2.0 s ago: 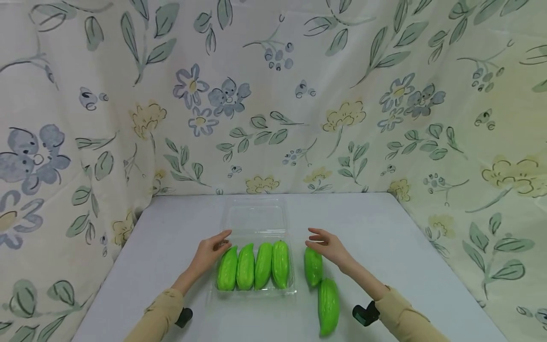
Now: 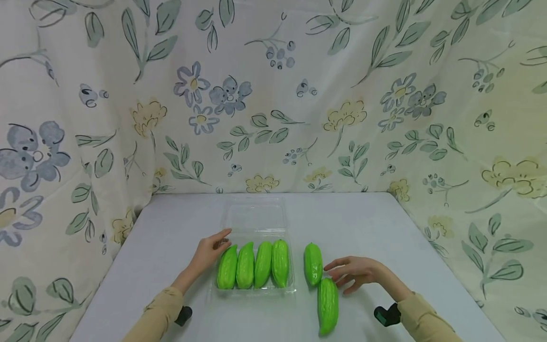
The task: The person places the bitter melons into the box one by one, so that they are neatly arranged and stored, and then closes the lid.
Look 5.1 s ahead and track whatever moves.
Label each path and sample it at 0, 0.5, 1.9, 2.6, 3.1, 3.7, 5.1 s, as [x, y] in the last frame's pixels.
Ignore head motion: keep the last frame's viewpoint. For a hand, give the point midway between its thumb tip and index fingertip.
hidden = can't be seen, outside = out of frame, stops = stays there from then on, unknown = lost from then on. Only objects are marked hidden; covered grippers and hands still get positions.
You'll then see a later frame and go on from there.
green bitter melon: [328, 306] [328, 306] [328, 306] [328, 305] [328, 306] [330, 304] [333, 262]
right hand: [328, 275] [325, 283] [323, 288] [322, 288] [323, 288] [327, 287] [338, 248]

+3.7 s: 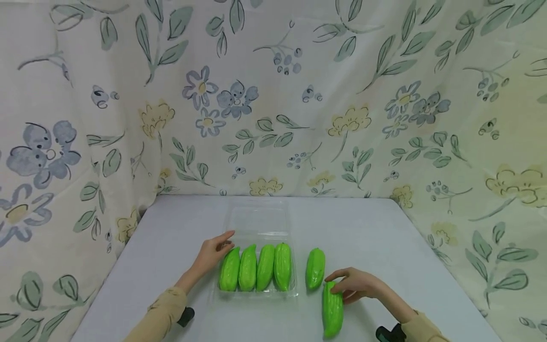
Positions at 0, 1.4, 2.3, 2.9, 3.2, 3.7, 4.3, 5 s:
green bitter melon: [332, 309] [336, 266] [331, 260] [327, 258] [322, 257] [318, 255] [302, 255] [287, 256]
right hand: [330, 291] [341, 252] [338, 245] [334, 243] [331, 242] [325, 241] [309, 240] [294, 242]

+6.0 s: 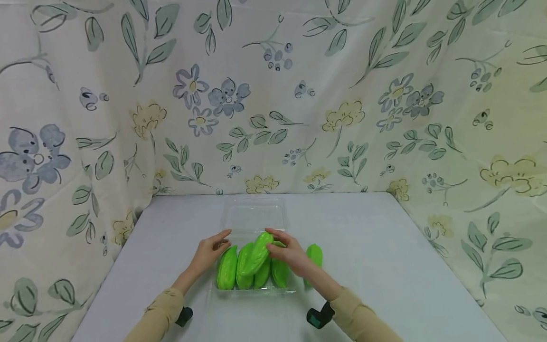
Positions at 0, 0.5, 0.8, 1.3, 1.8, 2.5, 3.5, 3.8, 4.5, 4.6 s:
green bitter melon: [257, 255] [248, 257] [242, 262] [237, 263] stops
right hand: [265, 239] [254, 241] [245, 244] [239, 244] [236, 243] [237, 243] [240, 242] [239, 242] [243, 246] [243, 246]

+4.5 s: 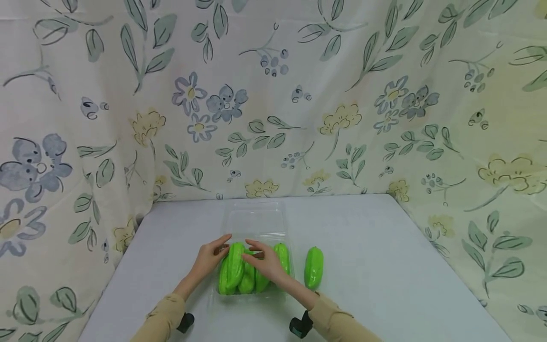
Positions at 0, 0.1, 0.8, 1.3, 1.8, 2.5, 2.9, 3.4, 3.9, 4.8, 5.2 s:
right hand: [243, 250] [243, 250] [257, 239] [275, 235] [300, 232] [313, 238] [312, 248] [311, 253] stops

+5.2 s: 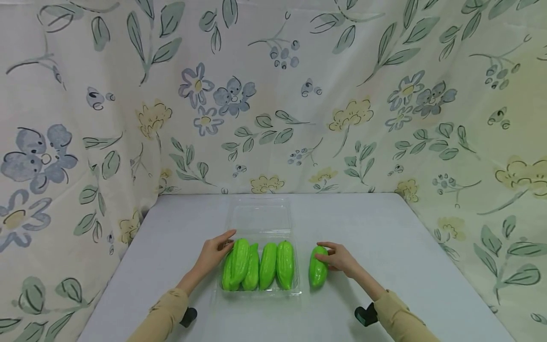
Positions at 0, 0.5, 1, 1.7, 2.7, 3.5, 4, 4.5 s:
green bitter melon: [318, 267] [319, 267] [321, 262] [321, 242] [317, 239] [305, 242] [294, 246] [284, 251]
right hand: [316, 253] [317, 253] [321, 247] [326, 228] [323, 225] [308, 227] [296, 229] [285, 233]

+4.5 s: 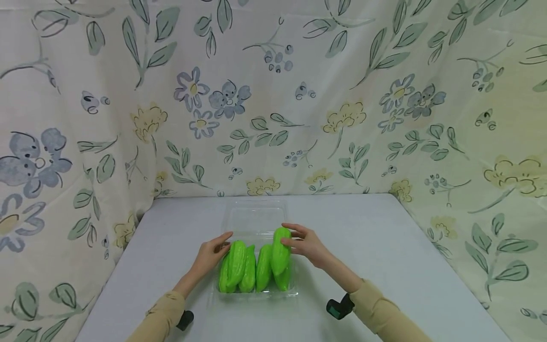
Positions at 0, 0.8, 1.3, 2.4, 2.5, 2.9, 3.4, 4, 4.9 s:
green bitter melon: [280, 252] [275, 260] [275, 263] stops
left hand: [229, 240] [230, 241] [229, 241] [230, 241] [230, 240] [230, 241] [230, 240] [224, 234] [216, 229]
right hand: [281, 234] [274, 242] [272, 245] [268, 243] [267, 243] [265, 242] [268, 242] [286, 231] [291, 233]

